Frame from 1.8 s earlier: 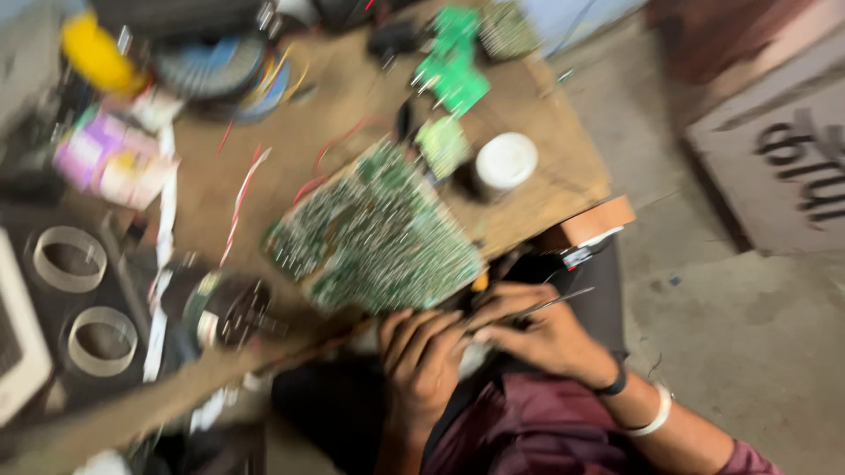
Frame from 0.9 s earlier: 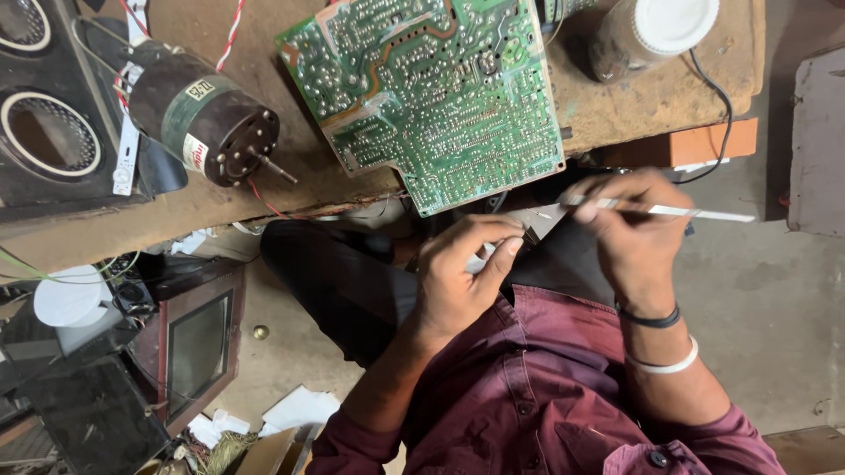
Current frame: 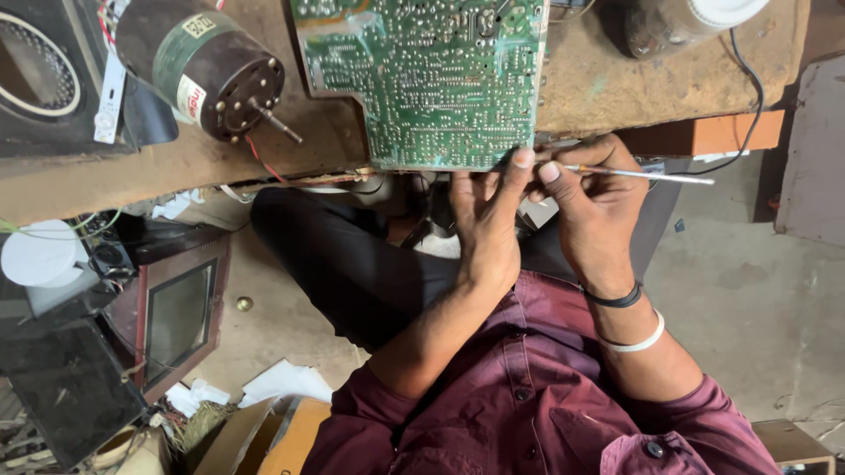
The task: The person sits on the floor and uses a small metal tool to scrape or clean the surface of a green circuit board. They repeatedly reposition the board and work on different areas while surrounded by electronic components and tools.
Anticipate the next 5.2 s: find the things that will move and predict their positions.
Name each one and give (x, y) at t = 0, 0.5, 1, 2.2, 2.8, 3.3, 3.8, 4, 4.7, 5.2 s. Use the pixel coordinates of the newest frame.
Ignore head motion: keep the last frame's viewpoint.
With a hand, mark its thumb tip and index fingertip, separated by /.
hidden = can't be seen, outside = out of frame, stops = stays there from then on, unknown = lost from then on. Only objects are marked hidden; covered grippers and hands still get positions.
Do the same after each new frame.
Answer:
large green circuit board: (425, 46) (424, 48) (429, 55) (431, 52) (432, 55) (434, 54) (430, 65) (430, 56) (427, 61) (430, 43)
long thin metal scraping tool: (625, 173) (637, 153) (639, 156) (638, 164) (636, 154) (637, 156) (638, 142) (636, 153) (640, 142) (642, 145)
left hand: (520, 160)/(497, 134) (524, 156)/(516, 139) (538, 166)/(529, 144) (542, 168)/(535, 151) (540, 164)/(533, 149) stops
right hand: (547, 165)/(566, 168) (560, 136)/(581, 139) (557, 138)/(580, 147) (563, 149)/(585, 158) (564, 145)/(582, 149) (565, 142)/(582, 147) (569, 135)/(586, 141) (566, 143)/(584, 149) (566, 140)/(585, 150) (565, 133)/(584, 143)

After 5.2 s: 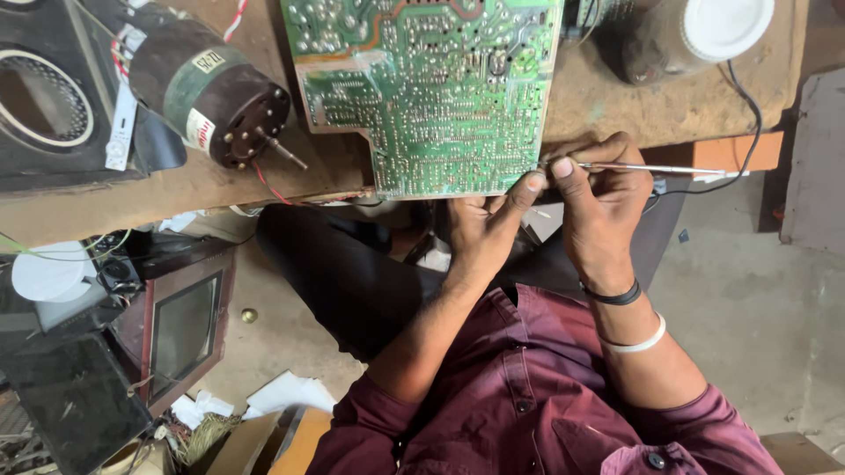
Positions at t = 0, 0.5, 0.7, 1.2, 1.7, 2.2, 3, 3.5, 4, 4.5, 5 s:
left hand: (533, 182)/(526, 162) (533, 186)/(525, 166) (532, 187)/(524, 165) (534, 181)/(525, 161) (575, 237)/(548, 247) (548, 181)/(521, 108) stops

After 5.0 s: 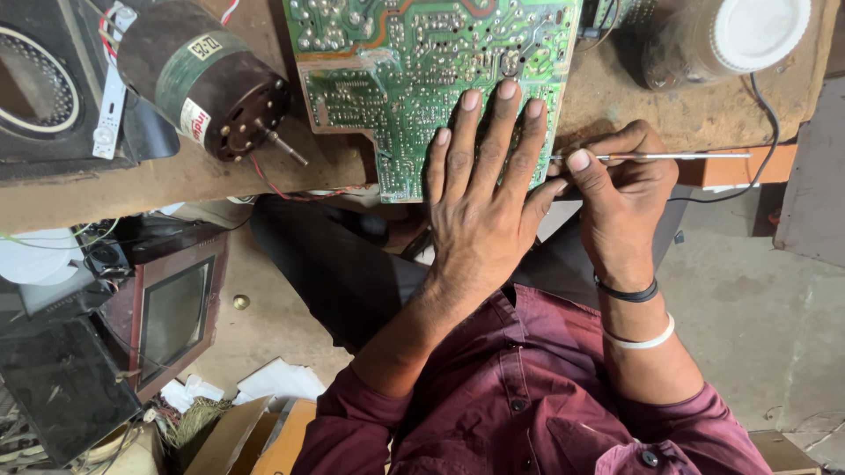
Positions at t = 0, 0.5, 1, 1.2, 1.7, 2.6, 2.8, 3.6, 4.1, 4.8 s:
long thin metal scraping tool: (650, 157) (651, 167) (653, 163) (655, 164) (660, 149) (664, 144) (673, 131) (655, 172) (667, 174) (620, 246)
right hand: (572, 152)/(593, 159) (572, 163)/(591, 171) (577, 156)/(595, 166) (574, 156)/(592, 169) (579, 145)/(596, 157) (580, 139)/(595, 149) (586, 123)/(602, 132) (578, 166)/(600, 168) (574, 163)/(598, 170) (566, 195)/(584, 196)

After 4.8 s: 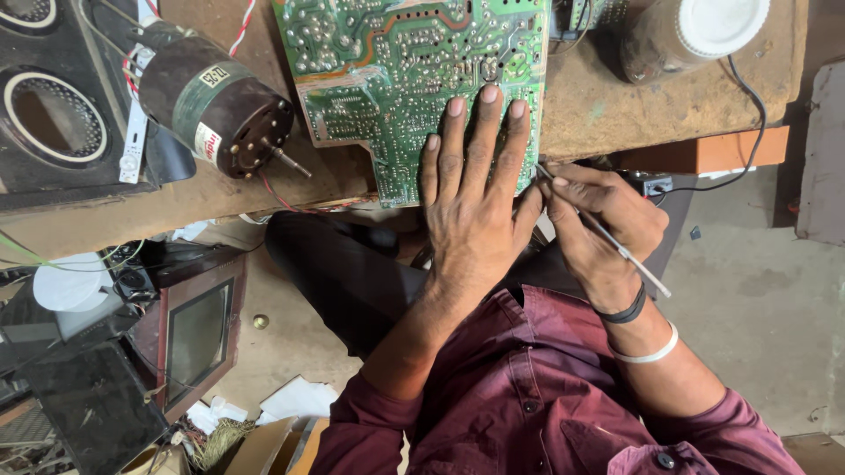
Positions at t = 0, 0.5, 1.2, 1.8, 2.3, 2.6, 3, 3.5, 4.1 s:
long thin metal scraping tool: (603, 231) (590, 229) (586, 232) (588, 235) (592, 220) (589, 228) (590, 230) (591, 216) (591, 214)
left hand: (539, 185)/(518, 106) (524, 170)/(522, 102) (523, 170)/(517, 103) (523, 173)/(519, 103) (520, 175)/(517, 103) (521, 173)/(514, 102) (520, 178)/(515, 103) stops
right hand: (549, 185)/(565, 184) (546, 178)/(560, 180) (547, 175)/(560, 178) (548, 177)/(561, 178) (547, 174)/(562, 171) stops

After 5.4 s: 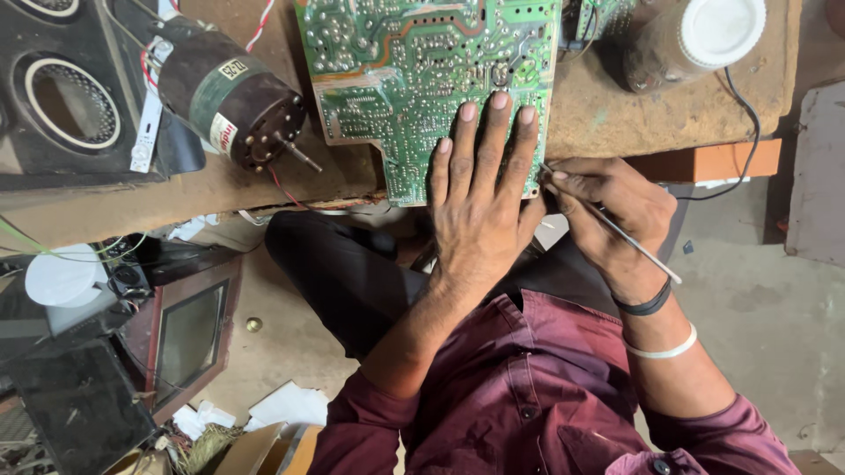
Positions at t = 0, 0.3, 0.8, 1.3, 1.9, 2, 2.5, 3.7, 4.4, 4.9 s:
long thin metal scraping tool: (611, 223) (617, 220) (624, 214) (628, 213) (627, 210) (627, 211) (629, 205) (622, 205) (610, 217) (611, 217)

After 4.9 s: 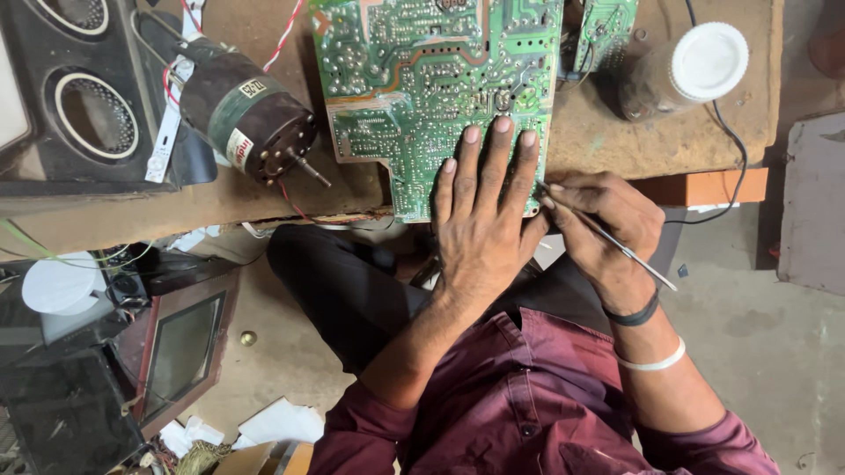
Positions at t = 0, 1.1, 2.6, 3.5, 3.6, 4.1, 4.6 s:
long thin metal scraping tool: (607, 236) (605, 234) (617, 236) (630, 205) (630, 207) (631, 203) (636, 196)
right hand: (547, 197)/(561, 189) (545, 196)/(559, 190) (560, 200)/(562, 186) (564, 196)/(564, 178) stops

